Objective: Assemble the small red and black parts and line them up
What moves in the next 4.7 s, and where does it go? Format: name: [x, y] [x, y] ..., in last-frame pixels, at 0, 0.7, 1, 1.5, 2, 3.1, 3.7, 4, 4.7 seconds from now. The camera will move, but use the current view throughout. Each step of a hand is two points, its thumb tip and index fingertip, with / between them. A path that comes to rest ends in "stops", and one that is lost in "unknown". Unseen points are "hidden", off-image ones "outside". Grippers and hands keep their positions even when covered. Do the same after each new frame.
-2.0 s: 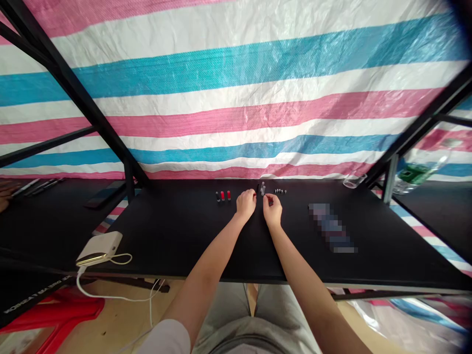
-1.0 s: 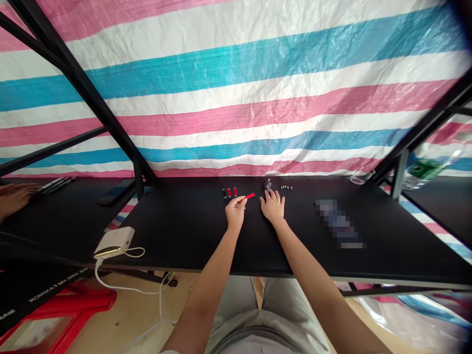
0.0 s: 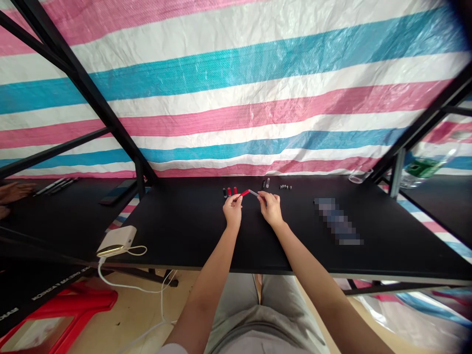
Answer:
small red casing: [245, 194] [252, 193] [254, 197] [245, 191] [241, 190] stops
small black casing: [263, 183] [263, 183] [263, 183] [263, 183] [263, 183] [259, 185] [256, 202] [254, 203] [251, 201]
left hand: [241, 197]/[240, 195] [253, 204]/[248, 189] [252, 202]/[252, 192] [231, 199]/[229, 193] [231, 200]/[230, 194] [236, 199]/[236, 194] [255, 206]/[260, 200] [254, 205]/[257, 201] [252, 203]/[252, 200]
right hand: [260, 198]/[257, 194] [259, 198]/[256, 194] [255, 201]/[254, 197] [244, 195]/[245, 195] [240, 197]/[244, 193] [258, 189]/[256, 185] [257, 206]/[253, 197] [256, 206]/[252, 197] [254, 205]/[250, 202]

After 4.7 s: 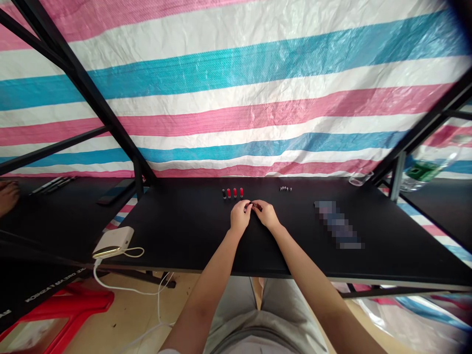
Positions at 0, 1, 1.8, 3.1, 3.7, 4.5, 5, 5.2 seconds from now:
small black casing: [251, 204] [251, 198] [247, 201] [250, 199] [249, 192] stops
left hand: [252, 205]/[252, 203] [252, 204]/[251, 195] [249, 201]/[248, 199] [250, 202]/[247, 199] [238, 197]/[238, 199] [243, 200]/[242, 203] stops
right hand: [254, 207]/[250, 204] [257, 204]/[254, 196] [258, 204]/[256, 195] [255, 201]/[251, 199] [247, 196]/[249, 195] [266, 201]/[263, 200] stops

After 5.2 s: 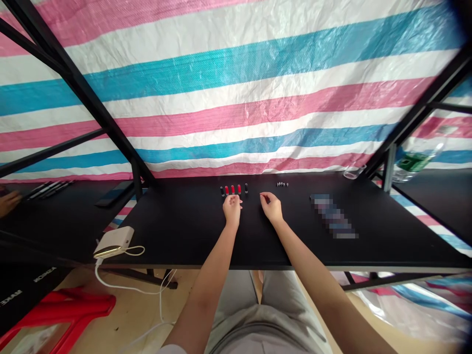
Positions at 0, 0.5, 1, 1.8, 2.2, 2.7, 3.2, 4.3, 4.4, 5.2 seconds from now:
small black casing: [246, 189] [246, 189] [246, 189] [247, 199] [246, 197] [243, 196] [242, 195] hidden hidden [259, 179]
small silver-grey insert: hidden hidden hidden hidden hidden [249, 196] [252, 192] [262, 178] stops
left hand: [238, 195]/[239, 198] [236, 196]/[237, 198] [235, 195]/[235, 197] [243, 193]/[243, 191] [243, 194]/[245, 194] [241, 192]/[242, 193] [243, 193]/[241, 193] [247, 198]/[248, 199] stops
right hand: [262, 196]/[260, 195] [257, 200]/[256, 196] [244, 201]/[242, 194] [254, 197]/[253, 197] [253, 198]/[251, 195] [253, 198]/[250, 196] [254, 197]/[253, 194] [259, 182]/[260, 183] stops

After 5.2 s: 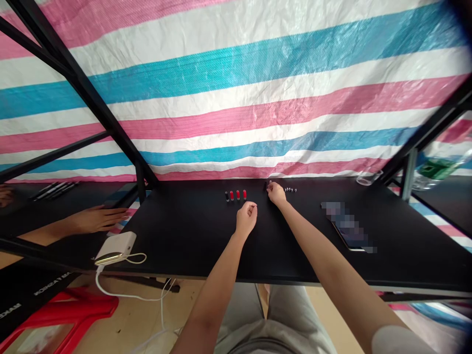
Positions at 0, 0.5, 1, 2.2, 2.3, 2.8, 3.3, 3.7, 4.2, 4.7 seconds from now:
small red casing: [245, 194] [245, 194] [245, 194] [245, 194] [247, 195] [257, 202] [262, 208] [262, 208] [249, 206] [247, 204]
left hand: [255, 208]/[257, 207] [256, 209]/[257, 208] [254, 210]/[253, 199] [250, 203]/[251, 198] [257, 207]/[256, 195] [254, 208]/[257, 203] [255, 206]/[256, 204] [258, 206]/[257, 203] [244, 199]/[244, 200] [248, 201]/[242, 195]
right hand: [268, 190]/[267, 188] [267, 191]/[268, 189] [267, 196]/[268, 195] [266, 203]/[264, 202] [266, 203]/[264, 201] [267, 202]/[266, 200] [266, 201]/[262, 207] [265, 202]/[263, 211] [258, 207]/[255, 206] [256, 210]/[255, 209]

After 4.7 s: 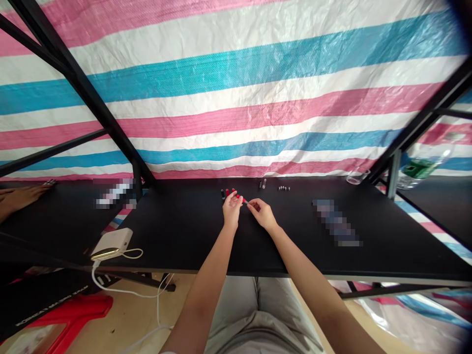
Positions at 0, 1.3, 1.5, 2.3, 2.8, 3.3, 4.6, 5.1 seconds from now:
small red casing: [240, 199] [257, 196] [257, 189] stops
small red casing: [233, 191] [233, 191] [233, 191] [233, 191] [233, 191] [233, 191] [249, 196] [250, 199]
small silver-grey insert: [246, 203] [265, 188] stops
left hand: [242, 197]/[237, 192] [259, 198]/[260, 197] [259, 191]/[259, 190] [260, 188]/[260, 186] [260, 189]/[259, 189] [259, 192]/[256, 188] [246, 194]/[246, 193] [248, 197]/[248, 197]
right hand: [249, 205]/[249, 205] [266, 192]/[266, 193] [265, 190]/[266, 191] [264, 189]/[265, 190] [264, 189]/[265, 190] [264, 190]/[266, 190] [260, 188]/[260, 194] [256, 200]/[256, 202]

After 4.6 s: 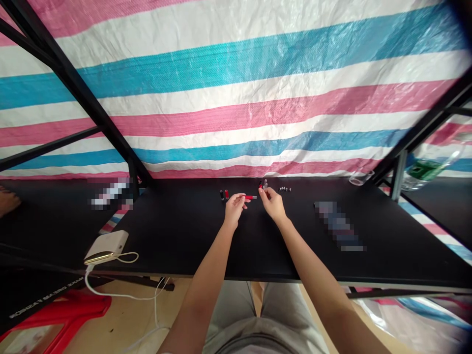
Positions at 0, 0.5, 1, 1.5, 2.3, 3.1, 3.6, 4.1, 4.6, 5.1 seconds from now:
small red casing: [249, 198] [250, 201] [249, 201] [244, 198] [250, 204] [251, 199] [260, 191] stops
small silver-grey insert: hidden hidden hidden [251, 202] [265, 194] stops
left hand: [246, 197]/[246, 196] [249, 200]/[248, 199] [252, 204]/[250, 201] [248, 200]/[245, 200] [251, 206]/[250, 204] [253, 202]/[252, 200] [261, 195]/[260, 195] [257, 202]/[255, 201] [230, 200]/[226, 188] [230, 195]/[230, 194]
right hand: [261, 191]/[260, 197] [257, 203]/[256, 204] [254, 208]/[253, 206] [256, 207]/[255, 206] [265, 197]/[266, 197] [270, 199]/[270, 202] [272, 197]/[271, 201] [271, 198]/[271, 202] stops

